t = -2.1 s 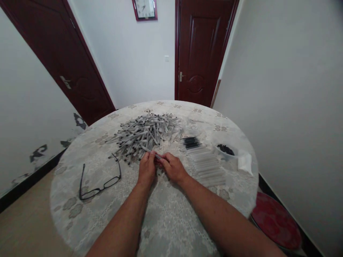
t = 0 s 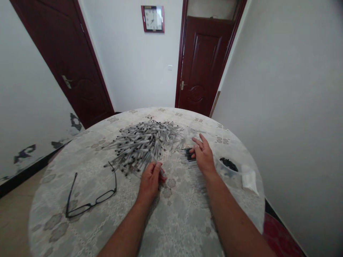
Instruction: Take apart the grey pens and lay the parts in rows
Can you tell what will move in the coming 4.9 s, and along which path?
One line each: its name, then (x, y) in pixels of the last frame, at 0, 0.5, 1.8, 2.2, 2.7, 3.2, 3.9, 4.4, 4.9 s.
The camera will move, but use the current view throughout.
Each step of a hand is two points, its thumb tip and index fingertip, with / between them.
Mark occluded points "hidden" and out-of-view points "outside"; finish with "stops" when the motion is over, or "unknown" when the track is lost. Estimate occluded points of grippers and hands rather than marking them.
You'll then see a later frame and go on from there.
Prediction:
grey pen barrel: (160, 168) (174, 167) (157, 164) (156, 164) (155, 165) (155, 165) (154, 165) (147, 164) (142, 163)
small black pen tip: hidden hidden hidden (170, 165) (171, 165) (171, 167) (170, 167) (176, 164) (179, 159)
left hand: (161, 163)/(163, 170) (171, 172)/(174, 177) (159, 163)/(159, 165) (158, 163)/(159, 165) (159, 163)/(160, 165) (158, 163)/(160, 166) (158, 163)/(159, 164) (151, 162)/(153, 164) (147, 160)/(147, 163)
right hand: (194, 147)/(195, 138) (181, 156)/(181, 165) unknown

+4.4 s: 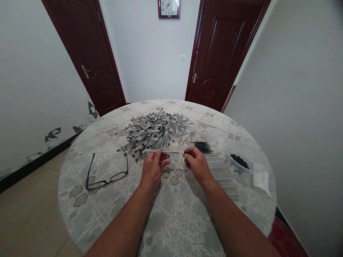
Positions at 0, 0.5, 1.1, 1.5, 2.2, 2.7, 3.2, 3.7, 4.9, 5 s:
grey pen barrel: (156, 151) (152, 150) (156, 150) (159, 151) (155, 150) (155, 151) (155, 151) (157, 152) (179, 161) (185, 154)
thin black ink refill: (173, 153) (169, 152) (174, 157) (174, 158) (198, 142) (199, 138) (196, 142) (195, 142) hidden hidden
left hand: (161, 149)/(162, 152) (156, 147)/(157, 150) (159, 148)/(161, 152) (162, 149)/(163, 152) (156, 149)/(159, 152) (157, 149)/(160, 153) (158, 149)/(160, 154) (159, 150)/(162, 154) (182, 165)/(184, 166) (182, 165)/(183, 165)
right hand: (184, 155)/(184, 153) (190, 152)/(187, 151) (223, 144)/(224, 137) (178, 162)/(176, 162) (199, 154)/(193, 152) (202, 149)/(197, 146) (200, 146)/(197, 146) (199, 142)/(197, 142) (181, 158)/(180, 157) (189, 154)/(187, 152)

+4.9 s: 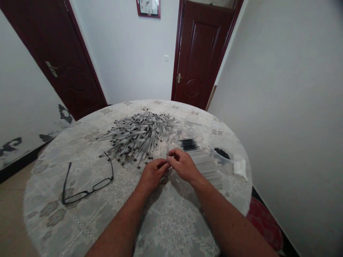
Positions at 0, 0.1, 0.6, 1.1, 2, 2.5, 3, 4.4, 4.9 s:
grey pen barrel: (167, 160) (173, 153) hidden hidden hidden hidden hidden hidden hidden
grey pen barrel: hidden hidden hidden hidden hidden hidden (157, 157) (150, 157) (151, 157)
left hand: (170, 164)/(172, 164) (170, 164)/(171, 163) (166, 162)/(167, 165) (163, 160)/(164, 163) (143, 153)/(146, 155) (150, 155)/(152, 156) (159, 159)/(157, 158) stops
right hand: (169, 157)/(168, 156) (176, 152)/(175, 151) (199, 151)/(195, 150) (197, 148)/(194, 147) (159, 154)/(155, 147) (160, 159)/(158, 158) (168, 167)/(167, 166) (170, 160)/(169, 170) (169, 161)/(169, 168)

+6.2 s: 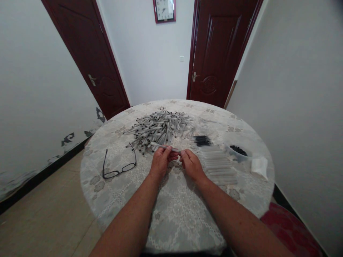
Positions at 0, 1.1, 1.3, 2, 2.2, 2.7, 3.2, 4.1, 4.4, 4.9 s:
grey pen barrel: (166, 147) (165, 147) (165, 147) (163, 146) (158, 145) (163, 146) (165, 145) (156, 144) (158, 144) (160, 142)
thin black ink refill: hidden hidden hidden hidden (174, 150) (176, 152) (179, 153) (187, 147) (200, 136) hidden
left hand: (172, 147)/(172, 149) (171, 146)/(171, 148) (171, 147)/(171, 149) (168, 145)/(168, 148) (167, 144)/(166, 147) (169, 145)/(168, 148) (175, 148)/(174, 150) (161, 144)/(162, 147) (163, 144)/(164, 148) (165, 144)/(167, 148)
right hand: (182, 152)/(181, 159) (181, 153)/(180, 154) (180, 153)/(179, 152) (182, 154)/(181, 153) (184, 152)/(181, 152) (233, 137)/(238, 129) (181, 157)/(178, 154) (187, 159)/(182, 157) (194, 141)/(192, 141) (196, 141)/(194, 141)

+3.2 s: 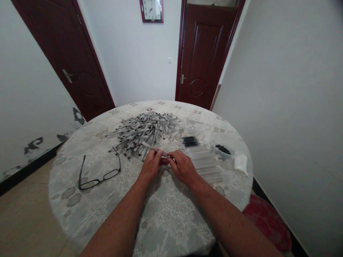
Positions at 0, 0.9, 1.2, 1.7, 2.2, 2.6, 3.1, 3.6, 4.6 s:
grey pen barrel: (153, 148) (143, 148) (145, 147) (147, 145) (158, 151) (169, 153) (172, 155) (168, 147) (153, 150)
thin black ink refill: (167, 156) (175, 149) (187, 137) hidden hidden hidden hidden hidden hidden
left hand: (163, 151)/(162, 152) (148, 147)/(150, 151) (150, 147)/(152, 151) (153, 147)/(155, 152) (162, 151)/(162, 151) (170, 158)/(170, 156) (172, 160)/(171, 161) (158, 150)/(160, 151) (158, 148)/(160, 152)
right hand: (169, 160)/(166, 157) (175, 162)/(170, 160) (182, 143)/(180, 143) (184, 143)/(183, 142) (174, 145)/(172, 143) (172, 151)/(171, 148) (173, 150)/(172, 151) (179, 147)/(179, 149) (177, 159)/(171, 159)

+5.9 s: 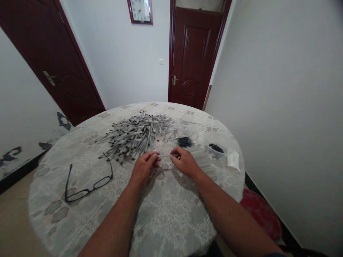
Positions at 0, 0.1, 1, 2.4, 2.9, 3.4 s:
left hand: (157, 154)/(159, 154) (160, 156)/(161, 156) (161, 156)/(162, 160) (141, 153)/(146, 155) (143, 153)/(147, 155) (146, 153)/(148, 155)
right hand: (172, 157)/(171, 155) (170, 159)/(167, 157) (193, 148)/(190, 148) (156, 162)/(152, 158) (154, 162)/(150, 157) (159, 158)/(157, 157)

